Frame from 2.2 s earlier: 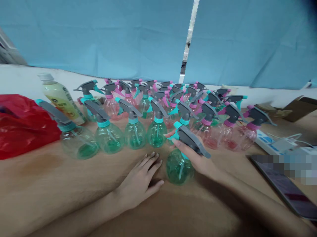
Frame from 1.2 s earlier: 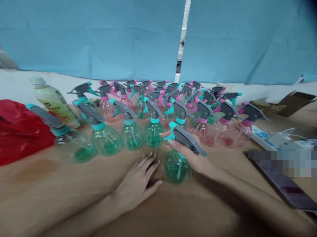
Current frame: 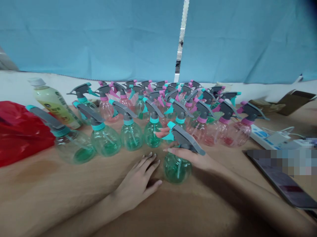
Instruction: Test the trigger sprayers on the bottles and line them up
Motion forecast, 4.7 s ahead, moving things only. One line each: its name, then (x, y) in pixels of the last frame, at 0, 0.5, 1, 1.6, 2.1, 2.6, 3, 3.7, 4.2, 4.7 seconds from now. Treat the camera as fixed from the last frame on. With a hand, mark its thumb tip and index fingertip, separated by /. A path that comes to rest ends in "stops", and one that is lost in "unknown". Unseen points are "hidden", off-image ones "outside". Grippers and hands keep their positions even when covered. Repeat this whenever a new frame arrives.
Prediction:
right hand: (169, 151)/(162, 136) (167, 146)/(163, 140) (168, 142)/(169, 146) (168, 148)/(162, 136) (167, 151)/(160, 131) (167, 150)/(161, 134) (167, 149)/(161, 132) (167, 148)/(161, 134) (169, 144)/(167, 146) (167, 149)/(163, 144)

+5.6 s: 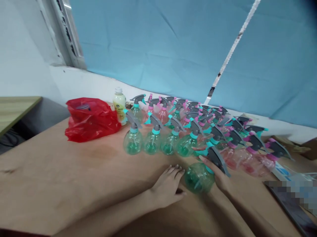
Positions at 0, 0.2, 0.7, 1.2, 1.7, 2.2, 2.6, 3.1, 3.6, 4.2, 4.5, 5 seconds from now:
green spray bottle with grey and teal trigger: (204, 172) (184, 178) (108, 181) (106, 143) (110, 135) (112, 131) stops
green spray bottle with grey and teal trigger: (133, 136) (133, 136) (133, 136) (133, 136) (132, 138) (131, 145) (140, 165) (185, 174) (204, 171) (211, 169) (210, 167) (212, 169)
left hand: (187, 195)/(185, 172) (173, 210)/(171, 172) (121, 191)/(112, 166) (115, 155)/(103, 140) (118, 143)/(108, 129) (98, 146)/(87, 137) (146, 179)/(136, 156) (198, 195)/(187, 167) (215, 197)/(204, 164) (197, 187)/(193, 165) stops
right hand: (200, 158)/(195, 152) (180, 162)/(177, 153) (93, 170)/(91, 156) (120, 139)/(120, 132) (129, 122)/(131, 115) (127, 129)/(128, 122) (140, 155)/(140, 146) (191, 171)/(189, 156) (215, 159)/(210, 153) (216, 158)/(214, 151) (213, 158)/(210, 151) (216, 155)/(211, 156)

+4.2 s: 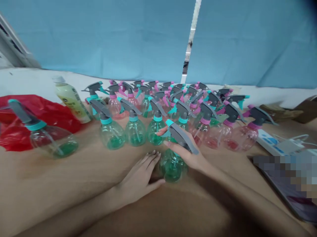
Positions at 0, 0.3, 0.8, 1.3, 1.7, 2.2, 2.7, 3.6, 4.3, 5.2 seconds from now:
right hand: (167, 144)/(164, 136) (166, 144)/(162, 136) (166, 140)/(165, 142) (165, 140)/(164, 139) (165, 143)/(163, 135) (166, 142)/(164, 133) (165, 143)/(163, 135) (167, 140)/(167, 144) (168, 144)/(162, 136) (169, 145)/(162, 134)

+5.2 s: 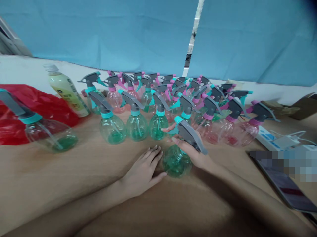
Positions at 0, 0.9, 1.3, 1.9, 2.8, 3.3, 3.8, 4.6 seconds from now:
right hand: (173, 141)/(166, 129) (173, 141)/(167, 131) (174, 139)/(172, 138) (174, 141)/(168, 132) (174, 141)/(167, 130) (175, 142)/(167, 130) (171, 138)/(170, 136) (172, 140)/(170, 135)

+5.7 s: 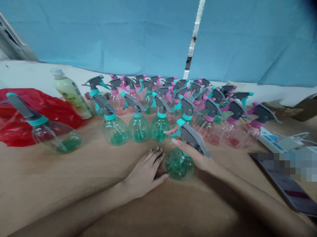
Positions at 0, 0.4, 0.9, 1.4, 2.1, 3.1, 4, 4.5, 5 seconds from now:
green spray bottle with grey and teal trigger: (182, 154) (182, 154) (182, 154) (183, 155) (177, 159) (69, 169) (82, 135) (82, 129) (82, 129)
green spray bottle with grey and teal trigger: (113, 123) (113, 123) (113, 123) (113, 123) (113, 123) (113, 123) (109, 132) (108, 139) (123, 166)
left hand: (169, 176)/(165, 155) (169, 176)/(165, 155) (168, 176)/(165, 154) (168, 176)/(164, 154) (172, 184)/(166, 153) (70, 179)/(63, 160) (82, 139)/(66, 122) (57, 167)/(72, 159) (128, 191)/(117, 155)
right hand: (174, 143)/(172, 137) (174, 143)/(171, 137) (176, 141)/(173, 140) (175, 139)/(174, 141) (167, 144)/(165, 138) (28, 186)/(40, 140) (91, 110)/(102, 103) (88, 118)/(96, 103) (92, 153)/(100, 128)

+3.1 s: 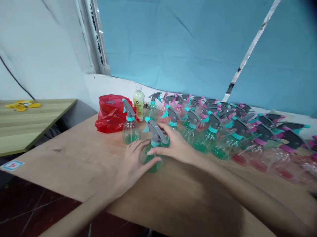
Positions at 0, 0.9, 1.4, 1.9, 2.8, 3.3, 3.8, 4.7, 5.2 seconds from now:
green spray bottle with grey and teal trigger: (153, 151) (150, 129) (151, 125) stops
green spray bottle with grey and teal trigger: (173, 126) (168, 132) (170, 136) (186, 160) (239, 176) (230, 168) (231, 157) stops
left hand: (159, 157)/(152, 143) (155, 132)/(148, 118) (150, 146)/(156, 144) (194, 181)/(182, 150) (258, 206)/(240, 165) (229, 193)/(222, 159) (214, 179)/(211, 163) stops
right hand: (151, 152)/(153, 125) (166, 112)/(170, 109) (167, 117)/(170, 108) (188, 141)/(186, 126) (251, 164)/(242, 152) (242, 150)/(235, 144) (233, 139)/(228, 135) (233, 140)/(230, 135) (234, 139)/(230, 139)

